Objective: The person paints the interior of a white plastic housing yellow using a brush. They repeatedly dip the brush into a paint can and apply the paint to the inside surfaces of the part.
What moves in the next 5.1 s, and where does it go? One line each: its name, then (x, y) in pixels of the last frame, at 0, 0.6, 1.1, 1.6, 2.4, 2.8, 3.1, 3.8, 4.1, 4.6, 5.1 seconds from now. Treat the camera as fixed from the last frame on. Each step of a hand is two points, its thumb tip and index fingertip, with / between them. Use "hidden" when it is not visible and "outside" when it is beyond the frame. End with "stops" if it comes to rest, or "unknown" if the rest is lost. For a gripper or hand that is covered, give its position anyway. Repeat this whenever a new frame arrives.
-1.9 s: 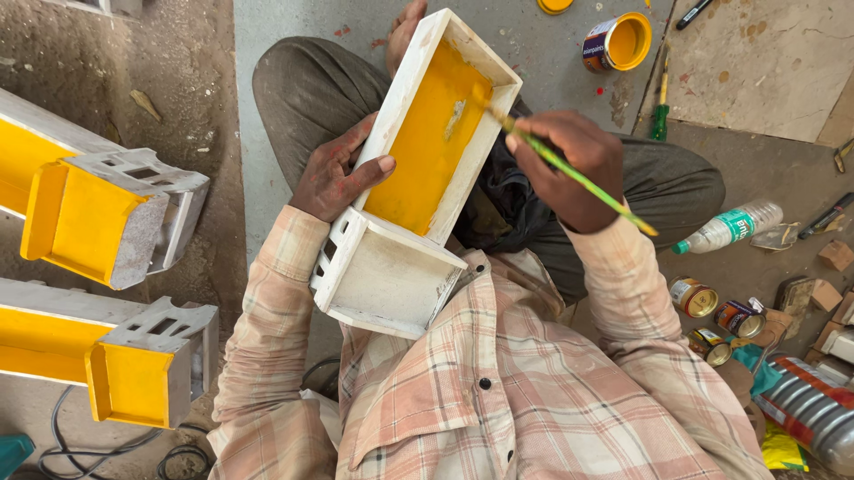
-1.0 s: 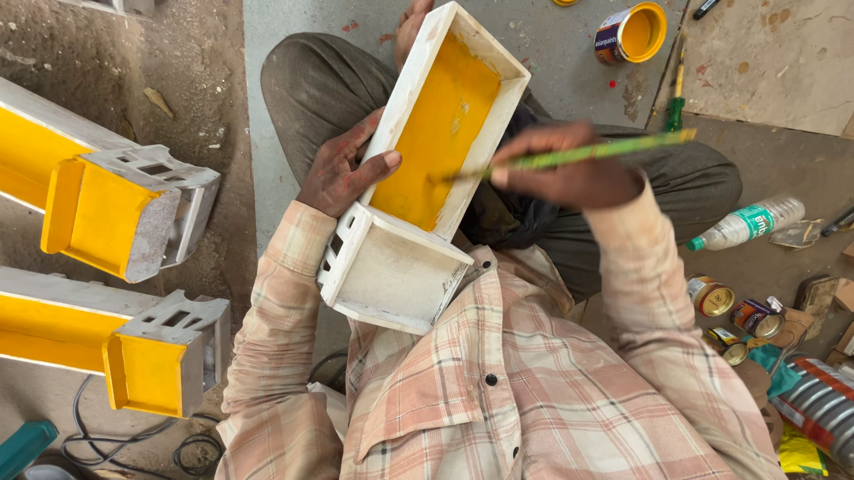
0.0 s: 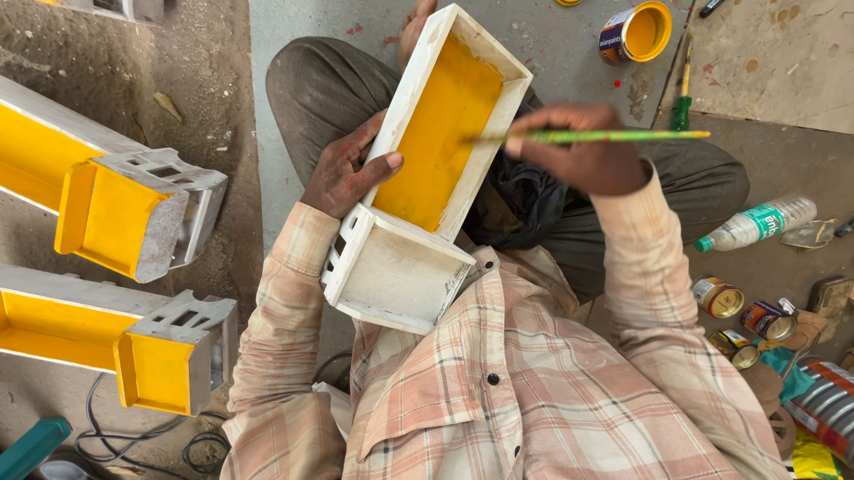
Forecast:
long green-handled paintbrush: (584, 136) (541, 188) (591, 121) (588, 169) (555, 147) (550, 188) (534, 231) (540, 217) (565, 152) (536, 200) (608, 146)
right hand: (513, 147)/(516, 136) (485, 176)/(489, 167) (521, 114)/(530, 104) (514, 142)/(522, 130) (499, 133)/(505, 126) (494, 174)/(502, 166) (472, 239)/(473, 226) (481, 217)/(483, 208) (498, 177)/(496, 166) (483, 189)/(487, 182) (532, 139)/(537, 127)

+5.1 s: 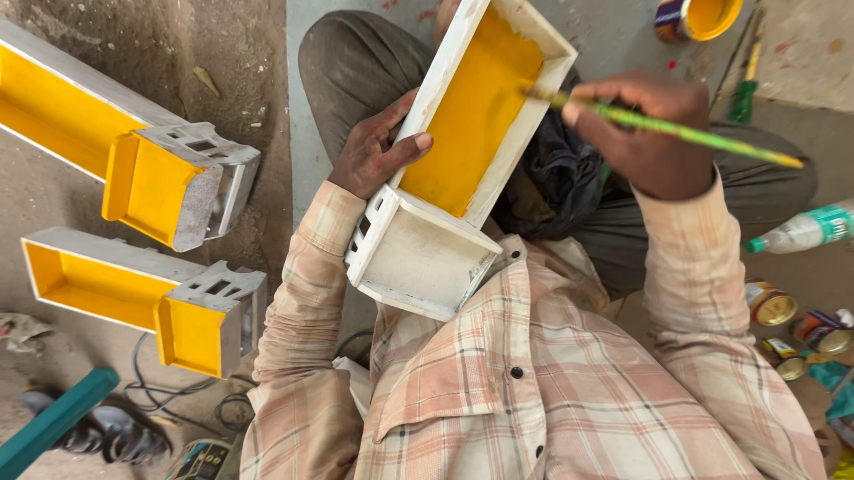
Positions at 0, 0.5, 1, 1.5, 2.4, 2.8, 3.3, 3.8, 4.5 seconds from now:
white truck-shaped housing with yellow interior: (456, 156) (464, 149) (464, 149) (468, 148) (472, 156) (472, 159) (474, 158) (473, 188) (454, 287)
long green-handled paintbrush: (659, 125) (634, 119) (625, 116) (607, 123) (581, 141) (572, 135) (651, 112) (676, 158) (641, 289)
left hand: (426, 141)/(422, 90) (435, 130)/(426, 79) (434, 130)/(427, 82) (438, 131)/(430, 82) (437, 143)/(434, 94) (440, 145)/(437, 96) (442, 146)/(437, 97) (447, 179)/(446, 126) (427, 310)/(403, 242)
right hand: (570, 115)/(577, 102) (544, 138)/(542, 123) (547, 145)/(541, 130) (535, 160)/(531, 145) (529, 172)/(527, 153) (519, 170)/(513, 153) (565, 144)/(563, 132) (677, 151)/(661, 148) (655, 289)/(633, 247)

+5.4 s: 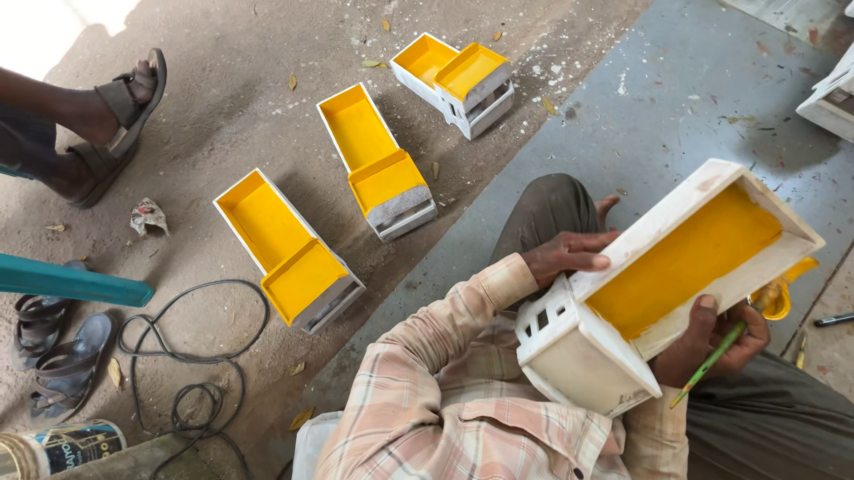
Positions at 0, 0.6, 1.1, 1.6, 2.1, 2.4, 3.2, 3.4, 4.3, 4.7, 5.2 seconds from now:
white truck-shaped housing with yellow interior: (660, 287) (613, 288) (631, 245) (668, 191) (695, 152) (697, 148) (685, 149) (683, 161) (671, 184) stops
long green-handled paintbrush: (737, 331) (709, 304) (734, 269) (843, 282) outside outside outside outside (783, 157) (784, 153) (784, 138)
left hand: (612, 263)/(639, 237) (600, 220)/(636, 247) (618, 176)/(655, 202) (660, 127)/(691, 155) (686, 96)/(709, 120) (690, 95)/(708, 122) (676, 96)/(697, 125) (666, 103)/(687, 129) (662, 132)/(681, 161) (663, 129)/(670, 176) (666, 125)/(671, 171)
right hand: (717, 292)/(747, 297) (680, 279)/(723, 280) (723, 252)/(737, 252) outside (847, 217)/(852, 220) (834, 207)/(840, 207) (839, 232)/(843, 230) outside (723, 161)/(726, 149) (719, 158)/(722, 148) (725, 147)/(729, 137)

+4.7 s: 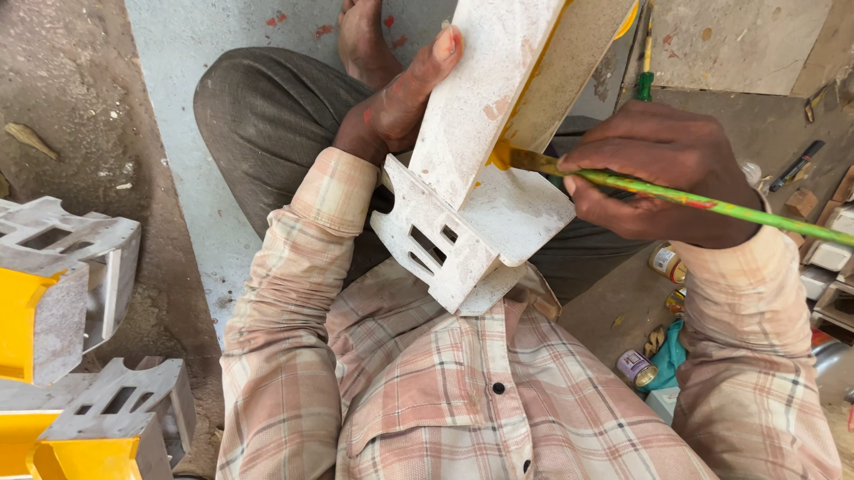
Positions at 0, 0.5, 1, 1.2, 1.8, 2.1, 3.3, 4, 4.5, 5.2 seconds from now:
long green-handled paintbrush: (681, 197) (684, 187) (681, 196) (696, 202) (606, 191) (631, 208) (678, 206) (673, 188) (612, 234) (667, 228)
left hand: (438, 54)/(473, 51) (441, 52)/(471, 41) (441, 48)/(468, 43) (445, 46)/(464, 46) (449, 38)/(432, 26) (449, 29)/(435, 25) (444, 50)/(427, 24) (445, 52)/(456, 46) (441, 46)/(441, 16) (446, 39)/(433, 17)
right hand: (572, 183)/(572, 165) (580, 178)/(582, 162) (602, 189)/(598, 171) (608, 189)/(607, 170) (525, 156)/(529, 141) (539, 154)/(538, 131) (602, 192)/(599, 175) (553, 173)/(561, 158) (533, 180)/(543, 164) (584, 204)/(577, 180)

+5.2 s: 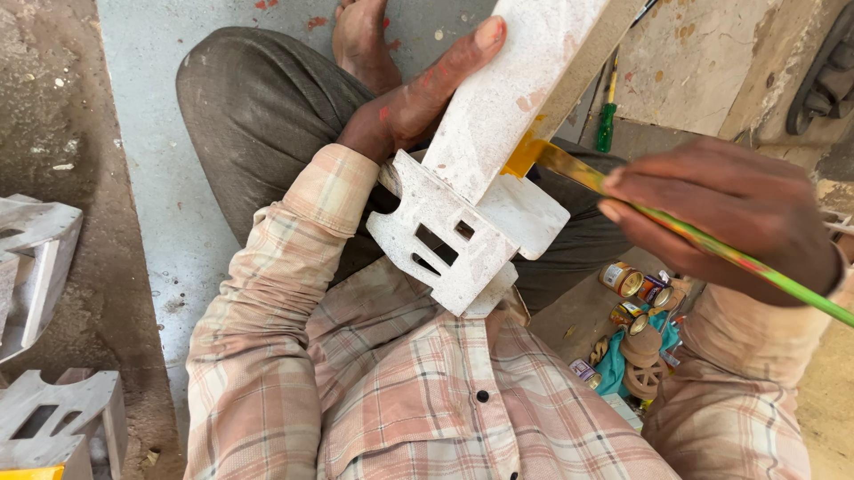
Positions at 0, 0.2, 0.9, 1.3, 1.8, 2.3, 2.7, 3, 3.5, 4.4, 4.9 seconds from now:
white truck-shaped housing with yellow interior: (500, 131) (500, 131) (500, 130) (498, 133) (497, 133) (503, 129) (504, 126) (490, 111) (482, 107) (490, 108) (484, 118)
long green-handled paintbrush: (694, 236) (697, 238) (695, 220) (697, 223) (647, 186) (630, 242) (651, 179) (783, 190) (668, 109) (676, 137) (663, 213)
left hand: (479, 40)/(448, 21) (476, 48)/(439, 16) (474, 48)/(431, 13) (474, 56)/(439, 47) (481, 53)/(458, 45) (487, 40)/(446, 24) (481, 43)/outside (460, 29)/(448, 22) (451, 12)/(473, 19) (445, 22)/(444, 28) (455, 53)/(472, 42)
right hand: (609, 211)/(609, 187) (613, 214)/(608, 191) (607, 202)/(604, 184) (619, 210)/(620, 193) (581, 137)/(593, 120) (544, 198)/(553, 187) (593, 115)/(604, 113) (756, 147)/(763, 141) (652, 79)/(659, 76) (658, 108)/(667, 102) (630, 183)/(651, 176)

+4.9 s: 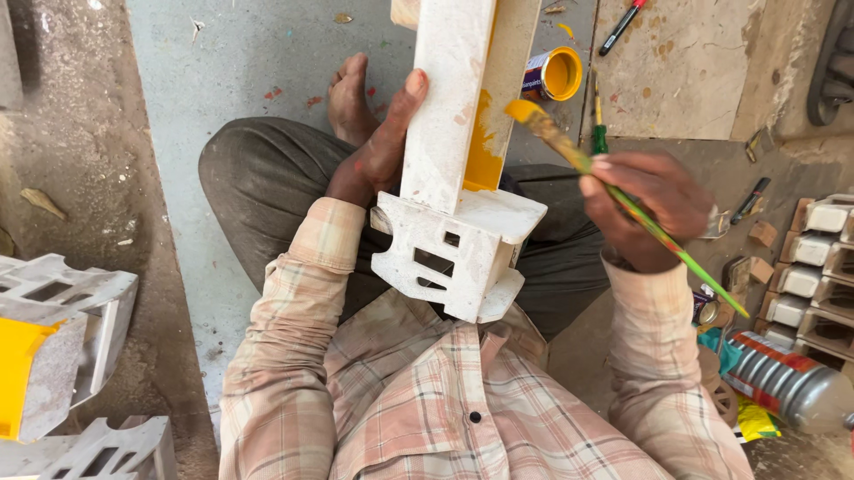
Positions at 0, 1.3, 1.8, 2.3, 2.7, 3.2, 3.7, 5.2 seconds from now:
long green-handled paintbrush: (627, 203) (585, 181) (586, 193) (601, 198) (598, 201) (618, 234) (632, 249) (642, 257)
left hand: (412, 91)/(441, 82) (419, 73)/(398, 73) (420, 74)/(408, 78) (423, 81)/(418, 83) (427, 88)/(427, 90) (426, 90)/(447, 81) (428, 91)/(447, 89) (421, 84)/(417, 82)
right hand: (591, 180)/(607, 169) (532, 152)/(537, 140) (529, 164)/(534, 158) (555, 182)/(559, 167) (548, 183)/(555, 171) (567, 213)/(569, 197) (567, 211)/(573, 201) (567, 233)/(569, 217)

